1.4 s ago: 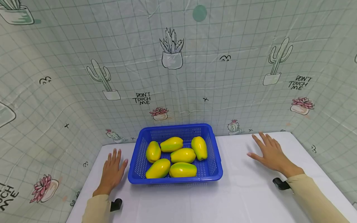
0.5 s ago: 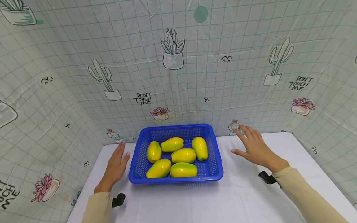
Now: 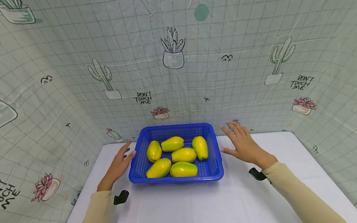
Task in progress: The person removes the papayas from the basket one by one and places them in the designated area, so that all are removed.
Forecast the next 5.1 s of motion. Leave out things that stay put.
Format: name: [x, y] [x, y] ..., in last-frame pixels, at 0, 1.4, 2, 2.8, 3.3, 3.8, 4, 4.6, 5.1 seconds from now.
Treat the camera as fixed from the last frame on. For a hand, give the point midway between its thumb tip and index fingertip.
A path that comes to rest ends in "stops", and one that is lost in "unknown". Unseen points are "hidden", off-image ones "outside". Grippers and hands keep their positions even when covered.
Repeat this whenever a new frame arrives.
yellow-green papaya: [200, 147] [200, 147] [200, 147] [200, 147] [199, 148] [198, 149] [198, 149] [203, 137] [221, 128]
left hand: [135, 145] [138, 153] stops
right hand: [222, 138] [200, 138] [196, 142] [193, 145] [195, 148] [198, 150] [198, 149] [202, 136] [219, 128]

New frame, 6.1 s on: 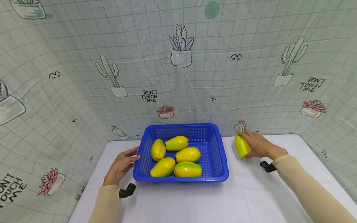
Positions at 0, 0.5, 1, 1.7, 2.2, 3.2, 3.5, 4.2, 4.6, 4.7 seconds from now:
right hand: [240, 145] [241, 148] [240, 149] [239, 146] [234, 139] [205, 143] [197, 151] [189, 164] [188, 165] [188, 167]

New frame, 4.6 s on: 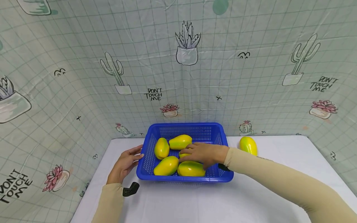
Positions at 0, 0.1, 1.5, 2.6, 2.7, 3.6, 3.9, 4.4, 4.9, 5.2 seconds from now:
yellow-green papaya: [192, 169] [192, 169] [191, 169] [191, 168] [191, 166] [213, 143] [224, 140] [243, 139] [258, 142] [263, 143]
right hand: [192, 165] [191, 166] [189, 169] [191, 165] [191, 163] [214, 144] [225, 140] [244, 139] [258, 142] [264, 144]

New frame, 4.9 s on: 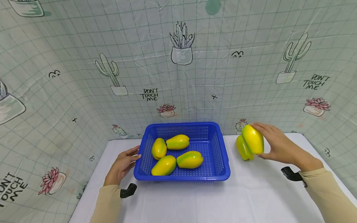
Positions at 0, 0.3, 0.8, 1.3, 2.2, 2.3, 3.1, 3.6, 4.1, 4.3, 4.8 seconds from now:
yellow-green papaya: [253, 139] [258, 141] [263, 144] [263, 149] [262, 150] [263, 150] [266, 150] stops
right hand: [254, 140] [259, 142] [264, 145] [264, 148] [263, 149] [262, 149] [263, 146] [258, 139] [240, 138] [230, 139] [218, 145]

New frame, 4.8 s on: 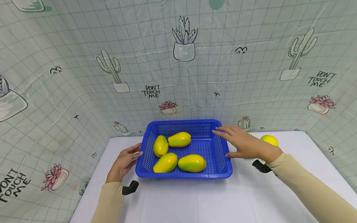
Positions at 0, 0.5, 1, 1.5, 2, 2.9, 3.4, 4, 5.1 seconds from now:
yellow-green papaya: [192, 163] [192, 163] [192, 163] [192, 163] [192, 164] [193, 165] [194, 162] [210, 141] [271, 132]
right hand: [220, 143] [212, 149] [203, 157] [197, 162] [191, 165] [193, 166] [193, 161] [209, 143] [269, 133]

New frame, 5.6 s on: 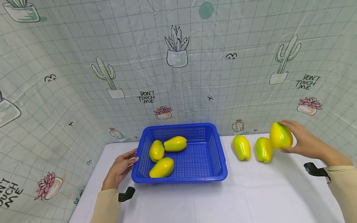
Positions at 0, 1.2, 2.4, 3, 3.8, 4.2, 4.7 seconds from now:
yellow-green papaya: [281, 136] [281, 149] stops
right hand: [278, 136] [279, 147] [279, 148] [270, 139] [233, 132] [215, 136] [197, 141]

